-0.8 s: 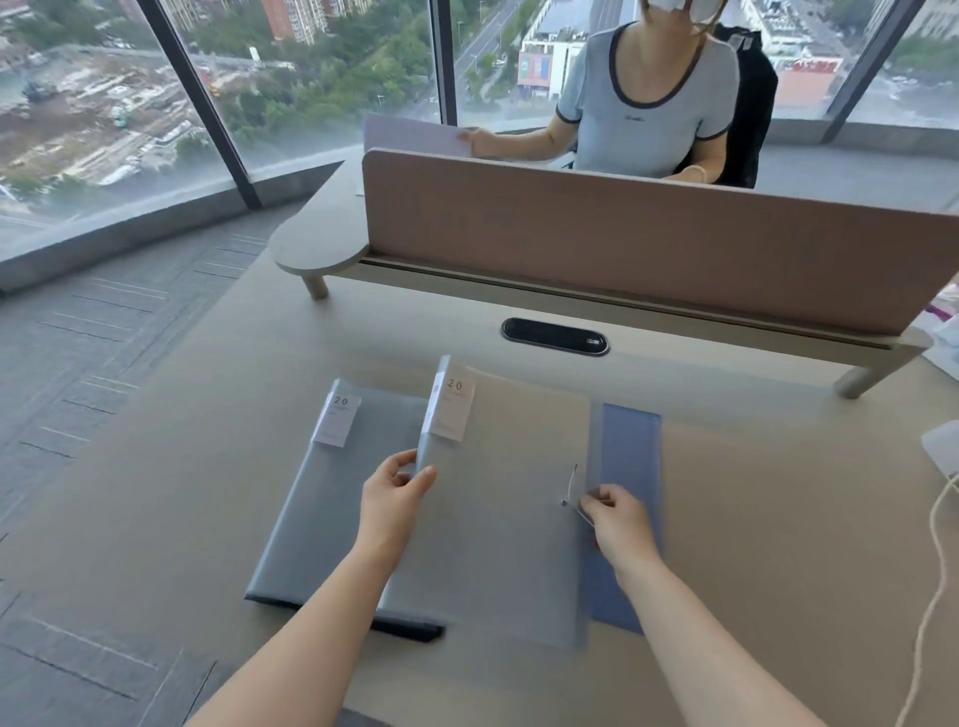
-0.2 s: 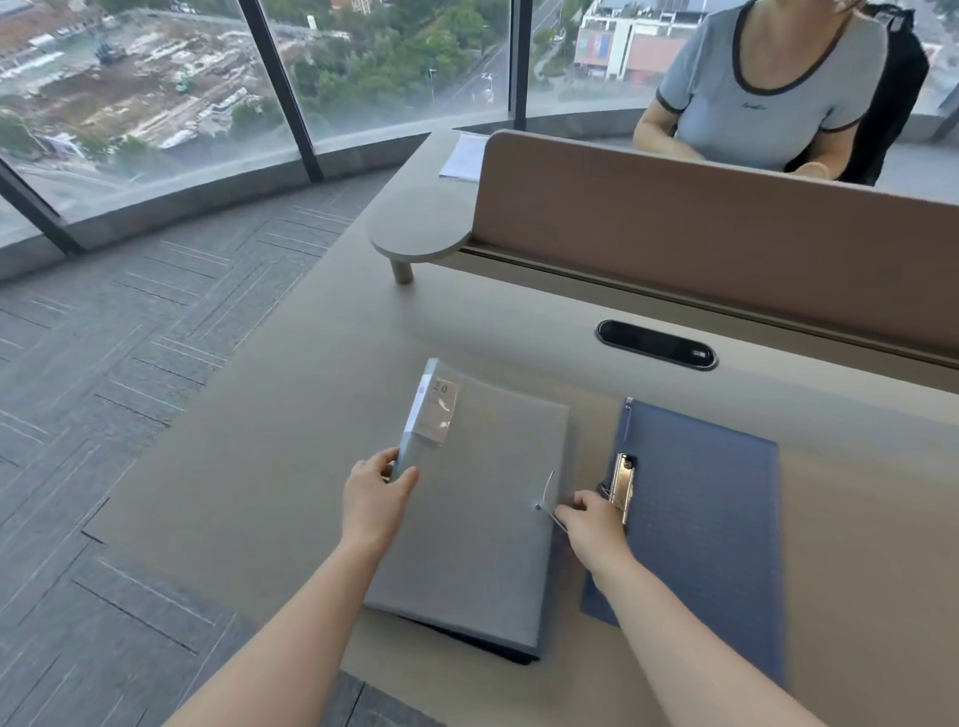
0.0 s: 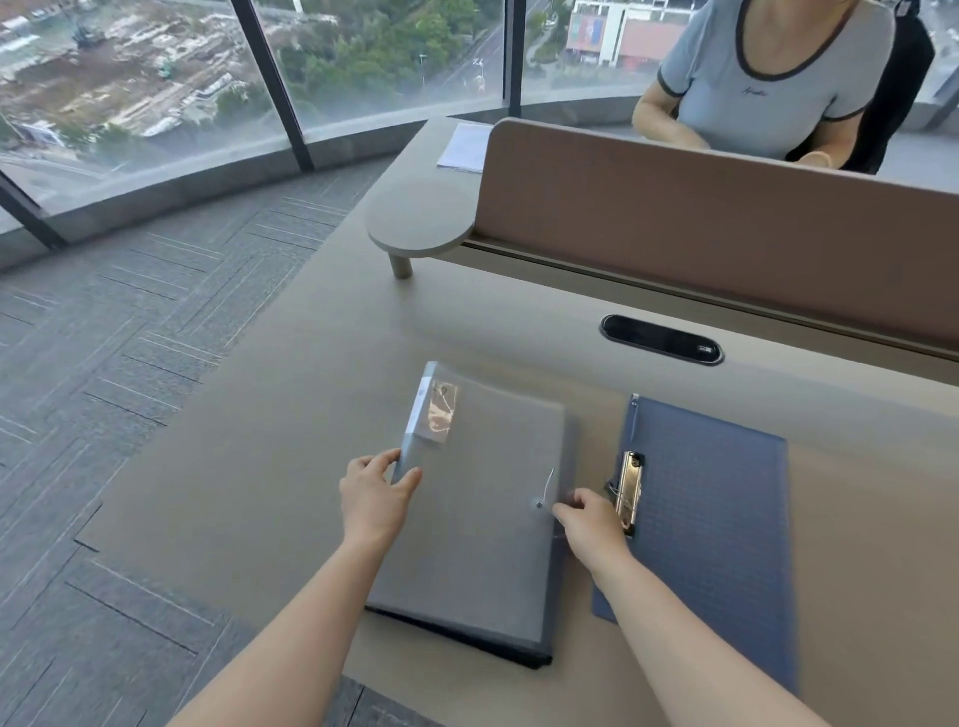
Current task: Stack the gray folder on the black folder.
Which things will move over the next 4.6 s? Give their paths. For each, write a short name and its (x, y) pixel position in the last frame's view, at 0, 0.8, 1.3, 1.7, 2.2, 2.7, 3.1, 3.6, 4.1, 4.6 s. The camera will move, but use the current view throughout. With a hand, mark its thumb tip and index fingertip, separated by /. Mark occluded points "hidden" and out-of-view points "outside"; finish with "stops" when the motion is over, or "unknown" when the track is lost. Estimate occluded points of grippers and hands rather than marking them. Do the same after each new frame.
translucent gray folder: (470, 507) (470, 506) (469, 509) (470, 504) (576, 463) (693, 502) (706, 516) (702, 517) (707, 519) (700, 516)
black folder: (474, 525) (474, 525) (472, 519) (477, 519) (600, 485) (731, 522) (743, 527) (736, 524) stops
left hand: (415, 475)/(400, 459) (432, 476)/(411, 455) (432, 481)/(413, 455) (429, 483)/(411, 447) (526, 431)/(506, 401) (654, 467)/(617, 436) (667, 486)/(636, 458) (664, 485)/(647, 461) (676, 486)/(645, 454) (669, 487)/(637, 455)
right hand: (559, 511)/(554, 516) (567, 507)/(571, 505) (567, 509)/(573, 508) (566, 504)/(573, 488) (691, 454)/(694, 441) (800, 517)/(804, 500) (803, 533)/(800, 506) (781, 533)/(769, 507) (793, 546)/(776, 533) (799, 544)/(779, 520)

